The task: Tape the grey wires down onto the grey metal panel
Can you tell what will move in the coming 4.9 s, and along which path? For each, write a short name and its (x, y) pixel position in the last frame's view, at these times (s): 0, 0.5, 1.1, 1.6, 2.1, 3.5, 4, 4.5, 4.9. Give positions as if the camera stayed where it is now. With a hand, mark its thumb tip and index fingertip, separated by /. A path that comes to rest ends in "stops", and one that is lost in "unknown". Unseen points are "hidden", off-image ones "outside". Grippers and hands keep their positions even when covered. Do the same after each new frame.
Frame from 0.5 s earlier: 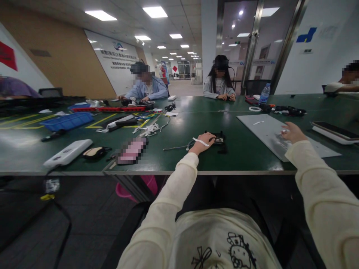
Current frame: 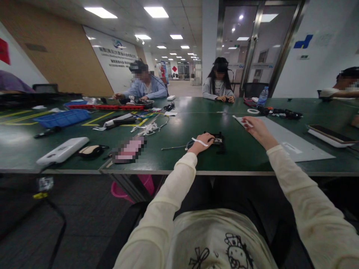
grey metal panel: (282, 139) (282, 139) (282, 139) (282, 139) (282, 139) (282, 139) (282, 139) (280, 139) (268, 136)
white tape strip: (242, 122) (193, 144) (199, 148) (198, 147) (197, 146) (198, 148) (198, 147) (197, 146) (197, 144)
white tape strip: (256, 124) (256, 124) (256, 124) (256, 124) (251, 122) (201, 139) (205, 141) (205, 141) (205, 137)
right hand: (246, 119)/(242, 120) (198, 147)/(194, 145) (234, 137)/(229, 138) unknown

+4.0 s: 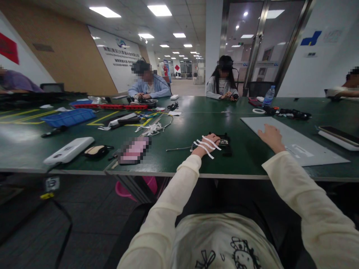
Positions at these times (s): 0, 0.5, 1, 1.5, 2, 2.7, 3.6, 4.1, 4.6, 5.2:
grey metal panel: (288, 140) (288, 140) (276, 137) (253, 137) (247, 140) hidden (227, 145) stops
black circuit board assembly with grey wires: (223, 143) (223, 143) (220, 139) (216, 126) (218, 131) (216, 131) (227, 140) (224, 140) stops
white tape strip: (205, 144) (205, 143) (205, 140) (196, 128) (199, 130) (198, 131) (212, 140) (189, 141) (169, 165) (172, 170)
white tape strip: (204, 149) (203, 147) (203, 145) (191, 133) (196, 135) (195, 135) (210, 144) (186, 146) (170, 172) (173, 178)
white tape strip: (211, 142) (211, 142) (212, 138) (203, 125) (207, 128) (206, 128) (219, 138) (195, 139) (174, 158) (176, 162)
left hand: (220, 141)/(220, 139) (221, 147)/(221, 139) (221, 146)/(219, 137) (215, 133)/(214, 122) (219, 136)/(217, 125) (218, 136)/(216, 126) (229, 146)/(225, 137) (206, 144)/(200, 137) (185, 155)/(182, 151) (182, 155)/(182, 150)
right hand: (258, 131)/(264, 127) (267, 137)/(272, 138) (258, 139)/(263, 138) (243, 145)/(240, 138) (242, 149)/(235, 141) unknown

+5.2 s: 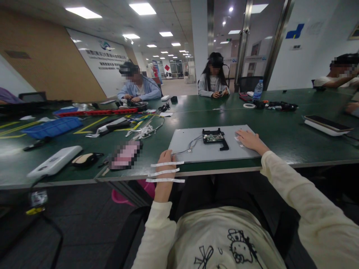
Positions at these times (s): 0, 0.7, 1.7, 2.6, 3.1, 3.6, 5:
white tape strip: (164, 172) (200, 141) (200, 144) stops
white tape strip: (165, 180) (197, 144) (199, 147) stops
white tape strip: (167, 164) (204, 137) (204, 141) stops
left hand: (173, 156)/(173, 152) (215, 142)/(210, 130) (215, 144)/(210, 135) (215, 143)/(210, 135) (215, 143)/(211, 136) stops
right hand: (239, 136)/(236, 132) (238, 136)/(235, 132) (237, 136)/(235, 132) (238, 136)/(235, 132) (237, 137)/(235, 133) (237, 137)/(235, 133) (226, 140)/(222, 139)

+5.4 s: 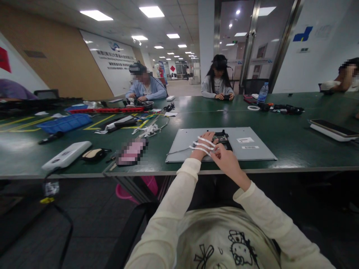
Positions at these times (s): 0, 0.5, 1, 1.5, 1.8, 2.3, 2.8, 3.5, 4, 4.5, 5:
white tape strip: (204, 146) (203, 145) (207, 133) (211, 136) stops
white tape strip: (201, 149) (218, 121) (222, 130) (225, 133) stops
white tape strip: (207, 141) (207, 140) (209, 128) (215, 133) stops
left hand: (217, 139)/(215, 134) (213, 138)/(213, 134) (214, 129)/(216, 123) (221, 135)/(221, 134) (220, 133)/(221, 130) (220, 135)/(222, 131) (221, 136)/(222, 133) (221, 135)/(219, 135) (220, 134)/(219, 132) (218, 131)/(219, 124) (219, 133)/(219, 129)
right hand: (212, 154)/(214, 151) (227, 128)/(227, 127) (229, 132)/(227, 131) (231, 136)/(229, 133) (231, 132)/(231, 130) (231, 135)/(230, 132) (231, 135)/(230, 134) (230, 137)/(232, 135) (234, 139)/(233, 133) (226, 132)/(225, 133) (227, 134)/(225, 133)

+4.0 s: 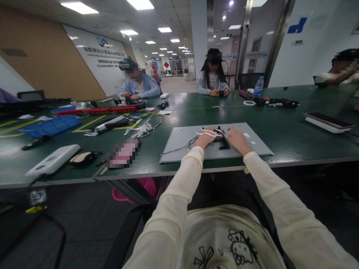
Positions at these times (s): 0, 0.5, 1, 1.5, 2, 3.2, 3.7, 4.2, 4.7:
white tape strip: (206, 134) (206, 136) (206, 136) (202, 150) (213, 160) stops
white tape strip: (211, 132) (209, 131) (210, 132) (223, 139) (226, 142) stops
left hand: (215, 132)/(214, 130) (213, 129)/(213, 121) (214, 131)/(214, 127) (210, 140)/(214, 134) (223, 150)/(224, 143) (224, 152)/(223, 145) stops
right hand: (230, 136)/(228, 130) (221, 130)/(220, 130) (222, 131)/(220, 130) (235, 137)/(230, 139) (233, 139)/(228, 141) (235, 140)/(232, 138) (234, 141)/(228, 139) (232, 151)/(226, 143) (231, 151)/(227, 144)

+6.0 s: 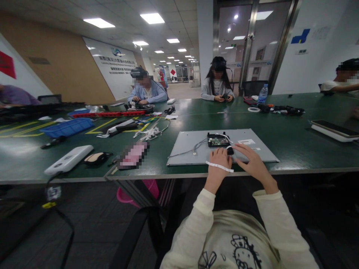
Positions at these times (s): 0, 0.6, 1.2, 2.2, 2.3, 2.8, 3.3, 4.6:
white tape strip: (219, 166) (219, 166) (219, 169) (201, 129) (200, 136) (196, 138) (196, 145) hidden
left hand: (230, 157)/(228, 152) (229, 157)/(227, 153) (230, 157)/(227, 153) (196, 153)/(195, 146) (194, 153)/(195, 147) (195, 152)/(197, 149) (195, 152)/(197, 148) (197, 148)/(197, 146)
right hand: (238, 159)/(233, 148) (233, 176)/(225, 165) (232, 177)/(222, 166) (206, 134)/(203, 133) (204, 138)/(201, 137) (202, 142)/(200, 142) (200, 151)/(199, 153) (203, 161)/(199, 157)

